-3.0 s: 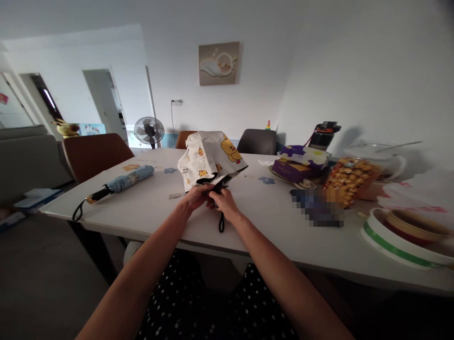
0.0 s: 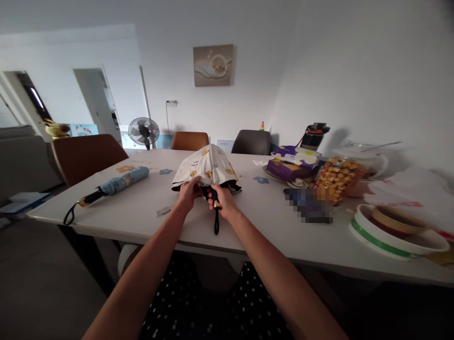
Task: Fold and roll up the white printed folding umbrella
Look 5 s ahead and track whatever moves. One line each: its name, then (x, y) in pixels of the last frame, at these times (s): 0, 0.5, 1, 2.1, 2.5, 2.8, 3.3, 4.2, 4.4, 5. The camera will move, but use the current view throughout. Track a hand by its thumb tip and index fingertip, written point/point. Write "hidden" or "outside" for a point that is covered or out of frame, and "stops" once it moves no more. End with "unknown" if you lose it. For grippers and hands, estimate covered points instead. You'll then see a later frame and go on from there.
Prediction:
white printed folding umbrella: (207, 171) (202, 169) (196, 167) (200, 163) (193, 159) (195, 160) (203, 160) (211, 158) (208, 160) (209, 162)
left hand: (201, 178)/(201, 182) (214, 186)/(211, 197) (212, 185)/(209, 186) (206, 181)/(207, 182) (194, 176)/(198, 176) (201, 178)/(205, 179) (210, 183)/(214, 182) (220, 180)/(222, 178) (217, 183)/(219, 180) (213, 178)/(216, 179)
right hand: (211, 183)/(209, 190) (206, 193)/(207, 197) (204, 196)/(205, 202) (208, 150)/(201, 154) (220, 164)/(218, 156) (209, 172)/(210, 163) (206, 180)/(217, 168) (213, 174)/(221, 160) (210, 175)/(218, 161) (233, 168)/(230, 166)

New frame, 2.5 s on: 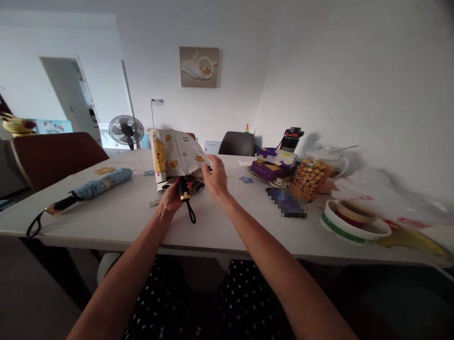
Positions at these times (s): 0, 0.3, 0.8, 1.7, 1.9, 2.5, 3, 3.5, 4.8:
white printed folding umbrella: (179, 161) (181, 161) (189, 161) (198, 159) (195, 161) (195, 163) (197, 166) (192, 168) (193, 171)
left hand: (181, 178)/(185, 178) (188, 180)/(191, 180) (196, 184)/(200, 183) (207, 181)/(209, 179) (204, 183)/(206, 180) (200, 179)/(203, 180) (198, 178)/(201, 179) (198, 178)/(201, 178) (195, 179)/(195, 182)
right hand: (206, 165)/(204, 157) (196, 173)/(196, 164) (192, 181)/(204, 169) (199, 175)/(208, 161) (197, 176)/(205, 162) (219, 168)/(217, 167) (205, 178)/(203, 171) (204, 171)/(199, 169) (218, 171)/(218, 169)

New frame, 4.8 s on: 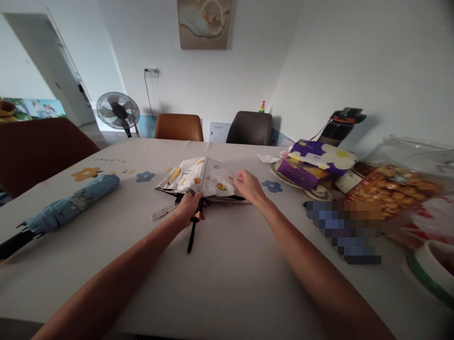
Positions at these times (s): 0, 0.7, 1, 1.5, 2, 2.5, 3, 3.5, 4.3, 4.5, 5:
white printed folding umbrella: (200, 180) (205, 178) (205, 179) (205, 177) (204, 179) (210, 180) (209, 180) (214, 181) (214, 177) (222, 177) (215, 177)
left hand: (203, 194)/(204, 199) (201, 191)/(204, 196) (203, 193)/(207, 196) (203, 194)/(208, 199) (204, 196)/(209, 200) (206, 196)/(213, 196) (207, 195)/(212, 198) (209, 193)/(211, 199) (213, 198)/(214, 202) (218, 204)/(219, 209) (212, 198)/(212, 203)
right hand: (235, 180)/(235, 175) (233, 170)/(232, 180) (221, 156)/(215, 160) (218, 165)/(214, 162) (215, 183)/(210, 182) (216, 195)/(212, 192) (217, 204)/(207, 193) (221, 205)/(208, 198) (240, 187)/(239, 190) (242, 188)/(242, 189) (245, 174)/(242, 177)

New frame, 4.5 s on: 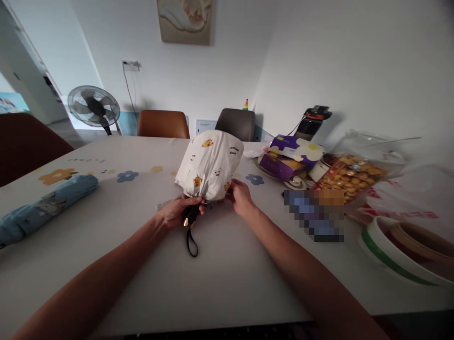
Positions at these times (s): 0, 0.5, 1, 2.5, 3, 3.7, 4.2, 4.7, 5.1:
white printed folding umbrella: (206, 172) (198, 172) (189, 173) (189, 175) (190, 174) (192, 174) (185, 175) (189, 176) (194, 175)
left hand: (203, 198)/(203, 202) (197, 193)/(197, 198) (191, 192)/(189, 193) (194, 188)/(193, 194) (190, 187)/(189, 192) (192, 188)/(190, 194) (194, 190)/(195, 195) (192, 190)/(196, 192) (200, 190)/(199, 196)
right hand: (226, 182)/(226, 183) (227, 167)/(225, 171) (191, 147)/(194, 152) (207, 171)/(205, 166) (214, 196)/(213, 195) (233, 180)/(228, 174) (182, 140)/(173, 136) (166, 152)/(164, 156) (167, 172)/(166, 171)

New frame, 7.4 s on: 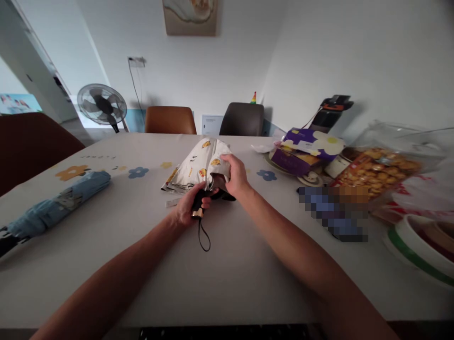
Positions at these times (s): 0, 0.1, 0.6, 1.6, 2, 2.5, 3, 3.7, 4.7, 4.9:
white printed folding umbrella: (203, 169) (203, 170) (203, 172) (219, 176) (217, 174) (221, 177) (219, 177) (195, 172) stops
left hand: (204, 183)/(212, 187) (206, 184)/(213, 188) (210, 186)/(211, 195) (214, 196)/(207, 203) (211, 193)/(204, 202) (215, 195)/(219, 205) (222, 194)/(221, 199) (200, 183)/(197, 189) (203, 182)/(203, 189) (202, 182)/(202, 189)
right hand: (220, 156)/(218, 159) (219, 158)/(217, 161) (205, 143)/(209, 151) (223, 146)/(231, 145) (223, 134)/(225, 143) (228, 140)/(233, 146) (218, 141)/(223, 144) (222, 175)/(224, 169) (220, 187)/(223, 178) (228, 182)/(229, 174)

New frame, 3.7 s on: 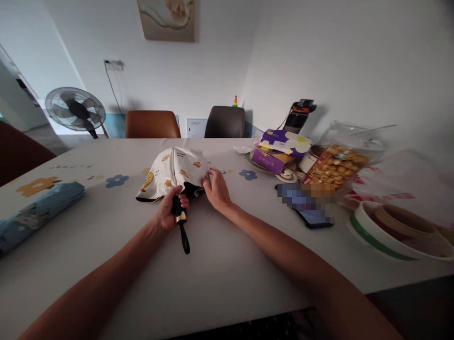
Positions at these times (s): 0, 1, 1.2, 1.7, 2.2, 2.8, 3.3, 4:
left hand: (182, 187)/(178, 193) (184, 185)/(184, 193) (183, 185)/(184, 193) (183, 185)/(185, 192) (181, 184)/(182, 191) (180, 184)/(180, 191) (178, 184)/(179, 192) (172, 186)/(176, 192)
right hand: (202, 177)/(205, 171) (201, 189)/(203, 180) (210, 184)/(211, 176) (213, 177)/(213, 171) (189, 146)/(186, 143) (202, 150)/(200, 151) (173, 155)/(173, 158) (166, 155)/(158, 147)

